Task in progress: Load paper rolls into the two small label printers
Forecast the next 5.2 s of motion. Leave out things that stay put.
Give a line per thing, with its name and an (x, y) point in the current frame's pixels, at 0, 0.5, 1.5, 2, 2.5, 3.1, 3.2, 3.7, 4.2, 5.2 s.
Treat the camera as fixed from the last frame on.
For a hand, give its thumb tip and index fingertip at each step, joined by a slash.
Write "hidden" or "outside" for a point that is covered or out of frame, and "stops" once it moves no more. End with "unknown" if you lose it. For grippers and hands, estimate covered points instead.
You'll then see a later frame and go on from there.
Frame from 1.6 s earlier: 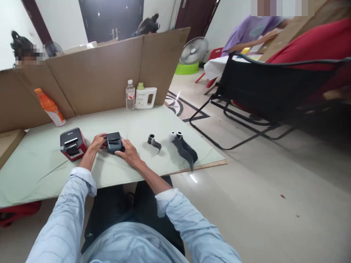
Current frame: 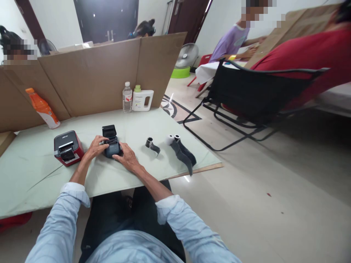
small dark paper roll with short tail: (150, 143) (150, 143) (150, 143) (155, 144) (148, 142) (135, 147) (133, 148) (123, 148) (112, 141) (111, 142)
small white paper roll with short dark tail: (111, 142) (110, 139) (145, 149) (161, 147) (154, 147) (147, 146) stops
left hand: (107, 146)/(109, 141) (106, 137)/(108, 137) (141, 151)/(142, 150) (158, 137)/(166, 138) (143, 140)/(153, 133) (135, 140)/(136, 139) (134, 142)/(134, 141) (119, 153)/(122, 147) (107, 142)/(111, 139) (108, 143)/(112, 144)
right hand: (114, 156)/(116, 141) (113, 154)/(116, 141) (150, 148)/(147, 149) (165, 147)/(160, 147) (158, 148)/(155, 150) (149, 151)/(151, 139) (142, 152)/(142, 139) (125, 147)/(126, 153) (115, 141)/(111, 141) (114, 142)/(110, 141)

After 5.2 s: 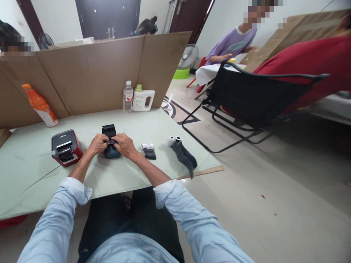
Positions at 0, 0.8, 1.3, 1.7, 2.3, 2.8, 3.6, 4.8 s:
small black label printer: (111, 145) (109, 143) (109, 147) (111, 147) (112, 148) (111, 146) (119, 132) (134, 132)
left hand: (108, 143)/(111, 144) (104, 135)/(103, 124) (107, 156)/(107, 141) (109, 160)/(106, 141) (111, 158)/(108, 143) (109, 158)/(106, 139) (118, 142)/(115, 124) (70, 150)/(50, 137)
right hand: (114, 142)/(110, 142) (111, 153)/(107, 152) (111, 155)/(108, 149) (112, 159)/(113, 140) (112, 159)/(115, 141) (111, 158)/(115, 137) (115, 152)/(117, 151) (116, 155)/(116, 156)

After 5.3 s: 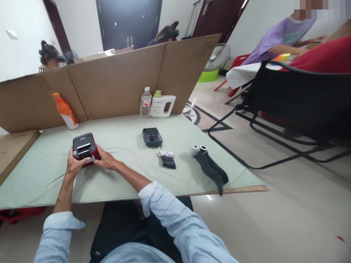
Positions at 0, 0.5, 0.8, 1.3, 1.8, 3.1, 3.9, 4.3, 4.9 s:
red and black label printer: (86, 149) (120, 148) (122, 149) (122, 149) (122, 149) (122, 150) (122, 148) (122, 149) (125, 142)
black paper roll with long tail: hidden hidden hidden hidden hidden hidden (122, 153) (123, 147) (117, 132)
right hand: (94, 161)/(91, 147) (126, 161)/(126, 147) (130, 162)/(132, 145) (129, 157)/(127, 144) (130, 157)/(128, 144) (128, 158)/(133, 143) (129, 158)/(131, 142) (128, 146)/(122, 144) (120, 128)/(116, 131)

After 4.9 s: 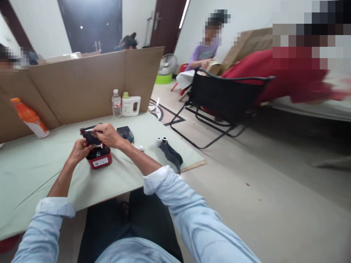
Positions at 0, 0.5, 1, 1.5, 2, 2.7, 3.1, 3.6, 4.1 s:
black paper roll with long tail: (92, 137) (125, 131) (175, 130) (168, 142) (157, 144) stops
white paper roll with long dark tail: (159, 142) (159, 142) (159, 142) (159, 142) (159, 142) (159, 142) (149, 143) (144, 144) (121, 146)
left hand: (97, 145)/(96, 144) (120, 134)/(121, 137) (169, 127)/(173, 130) (162, 143)/(173, 140) (152, 147)/(162, 141) (136, 153)/(138, 146) (151, 147)/(151, 141) (145, 146)/(150, 142) (122, 149)/(127, 145)
right hand: (93, 133)/(90, 136) (142, 131)/(139, 131) (189, 143)/(188, 145) (170, 154)/(173, 145) (168, 155)/(165, 152) (163, 153)/(158, 149) (166, 155)/(162, 151) (163, 158)/(162, 150) (155, 150)/(150, 152)

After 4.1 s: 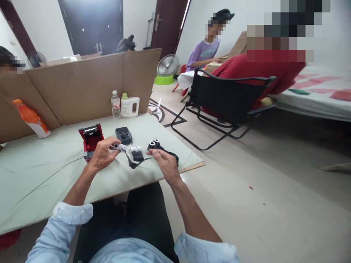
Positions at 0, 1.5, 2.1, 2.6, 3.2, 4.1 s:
white paper roll with long dark tail: (118, 147) (94, 168) (100, 167) (100, 171) (103, 175) (106, 168)
left hand: (118, 150)/(122, 146) (95, 179)/(102, 159) (103, 182)/(105, 148) (102, 185)/(106, 150) (105, 185)/(109, 160) (107, 177)/(110, 148)
right hand: (150, 150)/(146, 152) (95, 171)/(99, 174) (100, 165)/(100, 172) (104, 168)/(103, 177) (102, 174)/(105, 181) (107, 164)/(107, 172)

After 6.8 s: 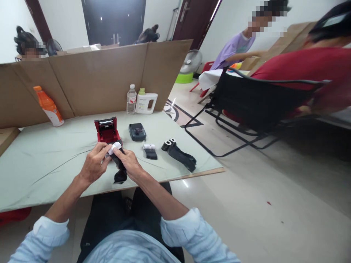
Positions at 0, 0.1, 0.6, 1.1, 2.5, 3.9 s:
white paper roll with long dark tail: (114, 148) (113, 145) (109, 138) (109, 138) (109, 141) hidden
left hand: (108, 155)/(115, 146) (105, 150)/(112, 142) (102, 139)/(107, 136) (101, 140)/(107, 139) (101, 141)/(108, 142) (103, 155)/(102, 141)
right hand: (112, 148)/(113, 156) (110, 146)/(110, 153) (112, 149)/(113, 140) (112, 146)/(112, 143) (112, 145)/(112, 142) (123, 148)/(121, 138)

